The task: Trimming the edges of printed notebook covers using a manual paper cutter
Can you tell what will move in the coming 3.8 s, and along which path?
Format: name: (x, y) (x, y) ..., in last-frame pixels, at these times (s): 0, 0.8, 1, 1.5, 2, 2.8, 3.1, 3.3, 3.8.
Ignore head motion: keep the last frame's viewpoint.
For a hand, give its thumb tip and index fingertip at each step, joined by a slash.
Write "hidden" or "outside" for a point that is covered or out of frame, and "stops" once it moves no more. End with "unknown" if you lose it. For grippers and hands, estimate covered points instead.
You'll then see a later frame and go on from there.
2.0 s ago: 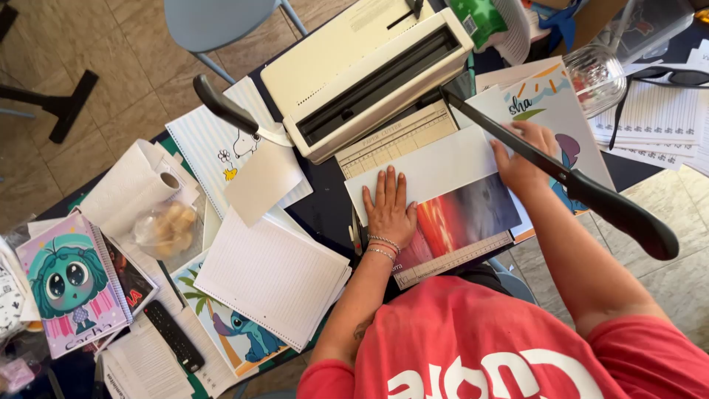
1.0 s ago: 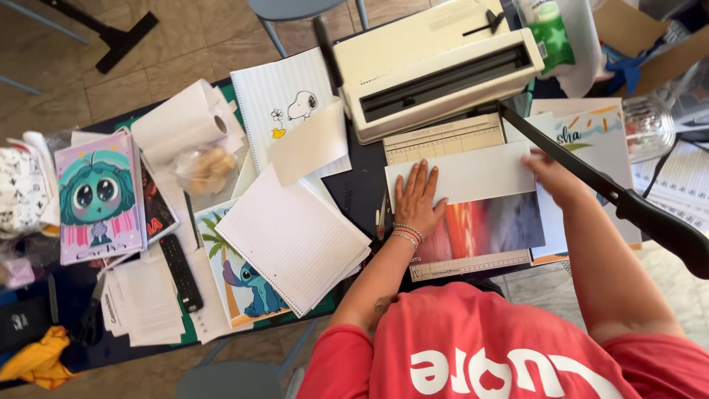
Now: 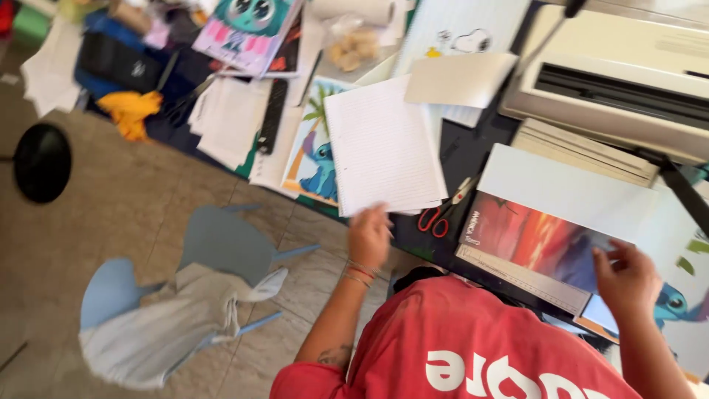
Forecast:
sunset notebook cover with pale blue band: (554, 225) (552, 218) (564, 233) (558, 231) (579, 223) (509, 246) (500, 251) (492, 252) (494, 270)
Stitch 'Sasha' printed cover: (315, 146) (309, 144) (307, 138) (280, 164) (251, 191) (291, 156) (320, 188) (352, 223) (352, 223)
left hand: (379, 218)/(388, 205) (279, 159)/(276, 155) (273, 150)/(270, 146) unknown
right hand: (598, 251)/(607, 244) (564, 265)/(569, 248) (566, 291)/(575, 280) (605, 289)/(639, 275) (632, 288)/(651, 274) (572, 312)/(584, 300) (563, 316)/(575, 302) (556, 313)/(566, 298) (546, 319)/(555, 304)

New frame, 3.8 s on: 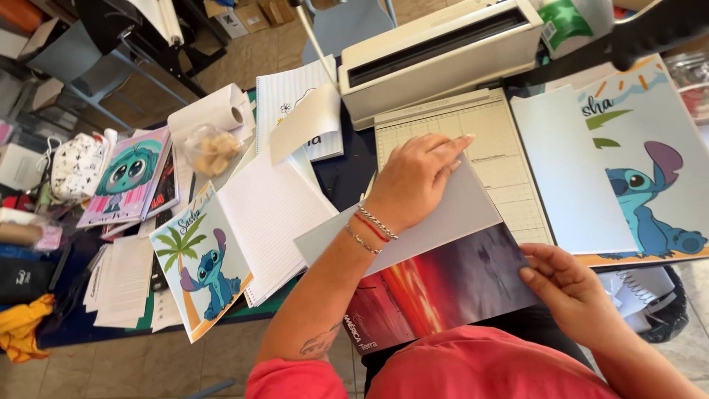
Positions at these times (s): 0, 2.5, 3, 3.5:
sunset notebook cover with pale blue band: (427, 253) hidden (449, 218) (359, 201)
Stitch 'Sasha' printed cover: (202, 264) (207, 254) (187, 257) (447, 217)
left hand: (450, 166)/(471, 139) (239, 319)/(211, 284) (199, 315)/(197, 298) (362, 306)/(373, 296)

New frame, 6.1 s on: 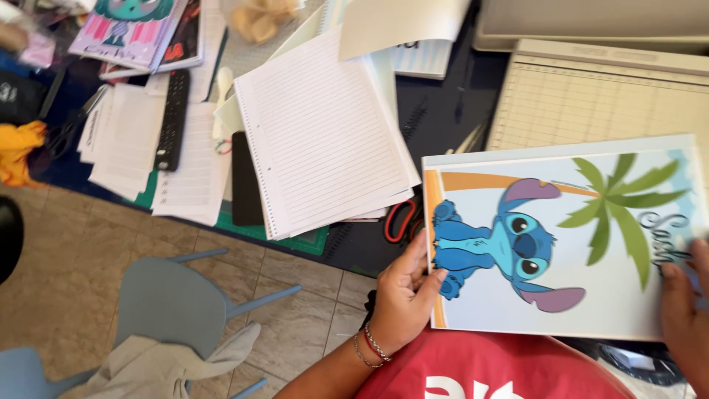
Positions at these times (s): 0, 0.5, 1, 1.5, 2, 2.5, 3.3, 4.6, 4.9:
sunset notebook cover with pale blue band: (543, 149) (530, 152) (533, 149) (563, 124) (402, 97) (283, 243) (311, 184) stops
Stitch 'Sasha' printed cover: (559, 244) (533, 240) (541, 239) (560, 226) (449, 180) (347, 173) (491, 266) (635, 224) (653, 220)
left hand: (441, 274)/(426, 231) (429, 264)/(412, 230) (435, 260)/(422, 225) (423, 262)/(405, 224) (328, 264)/(312, 232) (268, 262)/(262, 242) (370, 302)/(367, 277) (581, 256)/(590, 182) (657, 261)/(654, 174)

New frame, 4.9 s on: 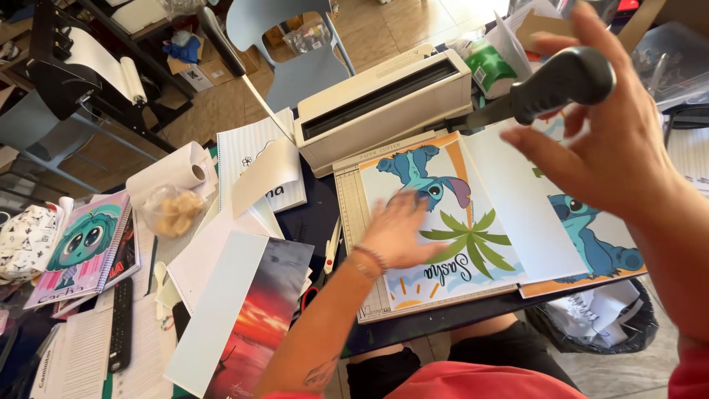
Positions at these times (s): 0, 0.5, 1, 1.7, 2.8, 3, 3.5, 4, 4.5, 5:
paper cutter blade arm with black handle: (526, 100) (533, 103) (528, 104) (533, 166) (534, 196) stops
left hand: (449, 243)/(426, 198) (496, 211)/(460, 151) (491, 215)/(457, 152) (490, 216)/(458, 153) (491, 222)/(458, 154) stops
right hand: (513, 133)/(580, 21) (504, 103)/(521, 53) (502, 106)/(514, 67) (509, 171)/(516, 140) (518, 216)/(534, 171) (511, 212)/(528, 173) (520, 234)/(544, 190) (519, 308)/(520, 279) stops

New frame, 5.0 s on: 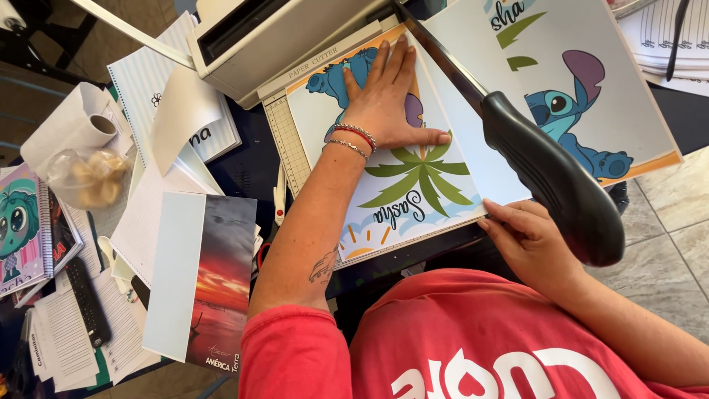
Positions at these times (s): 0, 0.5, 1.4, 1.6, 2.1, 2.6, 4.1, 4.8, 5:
left hand: (451, 142)/(410, 49) (450, 143)/(410, 50) (446, 151)/(410, 50) stops
right hand: (485, 226)/(485, 200) (484, 226)/(482, 203) (483, 226)/(482, 202) (483, 226)/(482, 201) (482, 227)/(482, 200) (483, 227)/(482, 200) (484, 229)/(482, 199) (548, 228)/(584, 151) (527, 233)/(561, 117)

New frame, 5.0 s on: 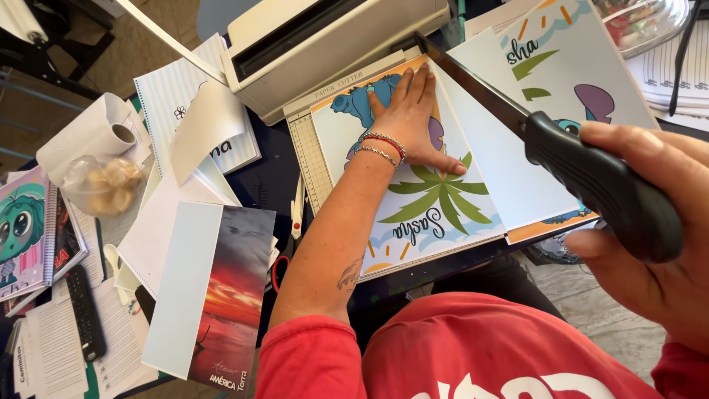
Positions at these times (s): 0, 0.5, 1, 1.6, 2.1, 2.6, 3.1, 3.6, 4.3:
Stitch 'Sasha' printed cover: (405, 166) (408, 168) (411, 167) (412, 169) (413, 174) (429, 215) (451, 224) (417, 275) (377, 279)
paper cutter blade arm with black handle: (542, 131) (502, 190) (499, 189) (498, 183) (552, 76) (510, 53) stops
left hand: (465, 174)/(430, 73) (469, 174)/(436, 71) (472, 173)/(439, 72) (470, 173)/(436, 72) (467, 170)/(430, 78) (396, 196)/(371, 155) (370, 268)/(351, 236) (347, 283)/(336, 236) (293, 225)/(290, 201)
right hand: (572, 244)/(602, 138) (526, 311)/(551, 274) (532, 285)/(541, 239) (535, 285)/(540, 248) (625, 93)/outside (580, 187)/(614, 150) (523, 281)/(523, 253) (542, 267)/(520, 239) (481, 213)/(463, 194)

